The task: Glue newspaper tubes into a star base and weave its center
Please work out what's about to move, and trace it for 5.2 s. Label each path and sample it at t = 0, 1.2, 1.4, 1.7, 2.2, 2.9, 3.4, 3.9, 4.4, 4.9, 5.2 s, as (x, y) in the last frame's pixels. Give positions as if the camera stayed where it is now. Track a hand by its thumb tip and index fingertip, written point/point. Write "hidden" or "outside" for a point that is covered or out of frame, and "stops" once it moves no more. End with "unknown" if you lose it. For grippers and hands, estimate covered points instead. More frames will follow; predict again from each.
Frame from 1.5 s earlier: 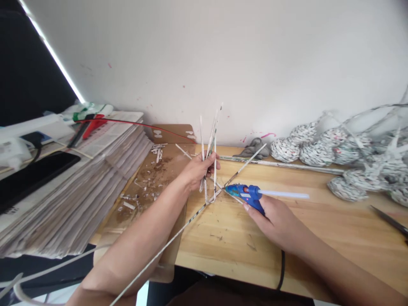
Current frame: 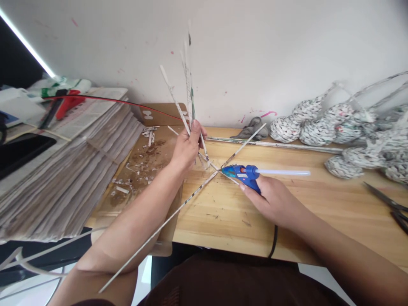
thin newspaper tube: (194, 110) (199, 107) (202, 110) (204, 113) (204, 117) (207, 119) (210, 121) (213, 127) (217, 135) stops
long pale newspaper tube: (181, 115) (180, 116) (180, 118) (181, 119) (183, 121) (186, 122) (189, 125) (202, 128) (215, 130) (241, 234) (239, 233)
green-printed newspaper tube: (192, 89) (212, 81) (215, 83) (216, 88) (215, 93) (220, 98) (226, 101) (220, 99) (215, 98) (270, 139) (240, 124)
white newspaper tube: (188, 94) (209, 85) (212, 85) (213, 89) (211, 97) (217, 100) (223, 104) (217, 104) (211, 104) (257, 143) (237, 125)
left hand: (199, 119)/(205, 136) (212, 126)/(211, 142) (216, 129)/(213, 144) (216, 130)/(213, 144) (216, 131)/(212, 145) (220, 134)/(213, 146) (222, 137)/(214, 149) unknown

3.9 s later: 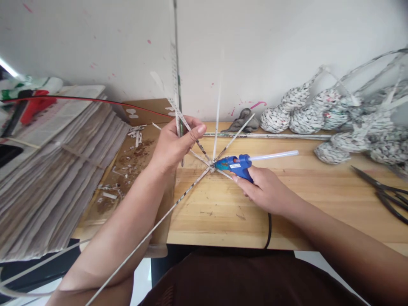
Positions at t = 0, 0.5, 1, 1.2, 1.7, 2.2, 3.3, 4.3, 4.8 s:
thin newspaper tube: (199, 122) (203, 130) stops
long pale newspaper tube: (190, 123) (204, 125) (236, 228) stops
green-printed newspaper tube: (204, 91) (198, 89) (256, 130) (226, 116) (238, 143) (198, 97) (181, 95) (184, 97) (189, 98)
white newspaper tube: (202, 96) (196, 97) (246, 135) (225, 118) (236, 142) (197, 109) (178, 120) (178, 116) (182, 120)

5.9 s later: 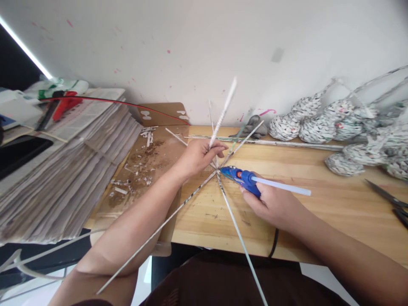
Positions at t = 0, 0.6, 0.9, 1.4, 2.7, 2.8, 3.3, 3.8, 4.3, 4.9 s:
green-printed newspaper tube: (242, 129) (273, 165) stops
white newspaper tube: (223, 113) (193, 116) (177, 131) (170, 157) (169, 167) stops
left hand: (224, 148)/(228, 151) (216, 144)/(214, 148) (203, 138)/(193, 164) (209, 164)/(213, 165) (209, 167)/(214, 168) stops
right hand: (245, 189)/(246, 188) (245, 188)/(247, 190) (245, 188)/(249, 192) (244, 187)/(252, 195) (244, 185)/(251, 191) stops

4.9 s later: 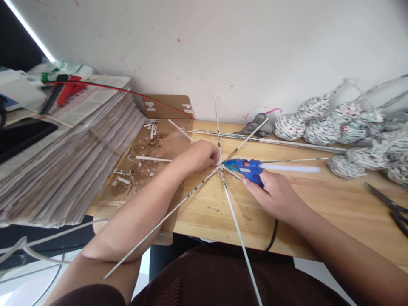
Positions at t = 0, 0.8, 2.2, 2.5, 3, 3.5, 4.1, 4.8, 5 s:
blue hot glue gun: (247, 169) (247, 171) (267, 147) (253, 159) (252, 162) (252, 162) (252, 164) (249, 165) (248, 165)
right hand: (246, 180)/(253, 187) (246, 181)/(252, 187) (264, 166)/(257, 161) (249, 170)/(253, 178) (247, 175)/(251, 181) (247, 175)/(250, 180) (249, 175)/(255, 181) (246, 176)/(250, 181) (245, 175)/(249, 182)

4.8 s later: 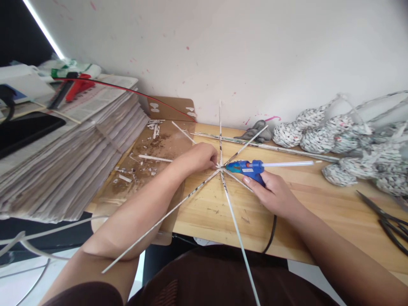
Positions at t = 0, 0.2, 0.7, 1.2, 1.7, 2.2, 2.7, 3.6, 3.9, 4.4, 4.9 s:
left hand: (214, 168)/(214, 166) (214, 168)/(214, 166) (214, 167)/(214, 166) (215, 168)/(214, 166) (215, 169)/(214, 166) (214, 145)/(207, 149) (193, 145)/(189, 145) (206, 137)/(207, 137) (204, 135)/(206, 135) (204, 137)/(205, 136) (204, 125)/(204, 127)
right hand: (246, 179)/(249, 185) (245, 178)/(248, 185) (245, 178)/(248, 184) (246, 180)/(249, 185) (245, 181)/(246, 184) (247, 179)/(250, 187) (248, 182)/(248, 187) (255, 171)/(252, 183) (252, 171)/(250, 185) (250, 173)/(249, 185) (249, 175)/(248, 184)

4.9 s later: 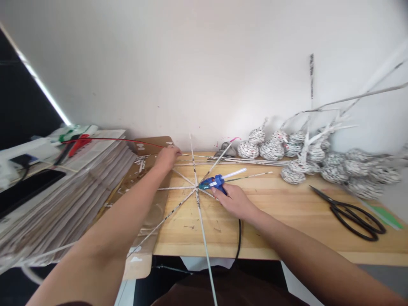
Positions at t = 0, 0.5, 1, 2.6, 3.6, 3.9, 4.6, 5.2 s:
pair of long newspaper tubes: (239, 160) (230, 158) (225, 157) (153, 35) (261, 179) (262, 181) (261, 184) (260, 186)
left hand: (179, 154)/(181, 155) (165, 149)/(165, 149) (153, 149)/(154, 149) (58, 71)/(55, 64) (193, 178)/(192, 179) (193, 178)/(196, 178) (193, 181)/(194, 181) (192, 183)/(195, 183)

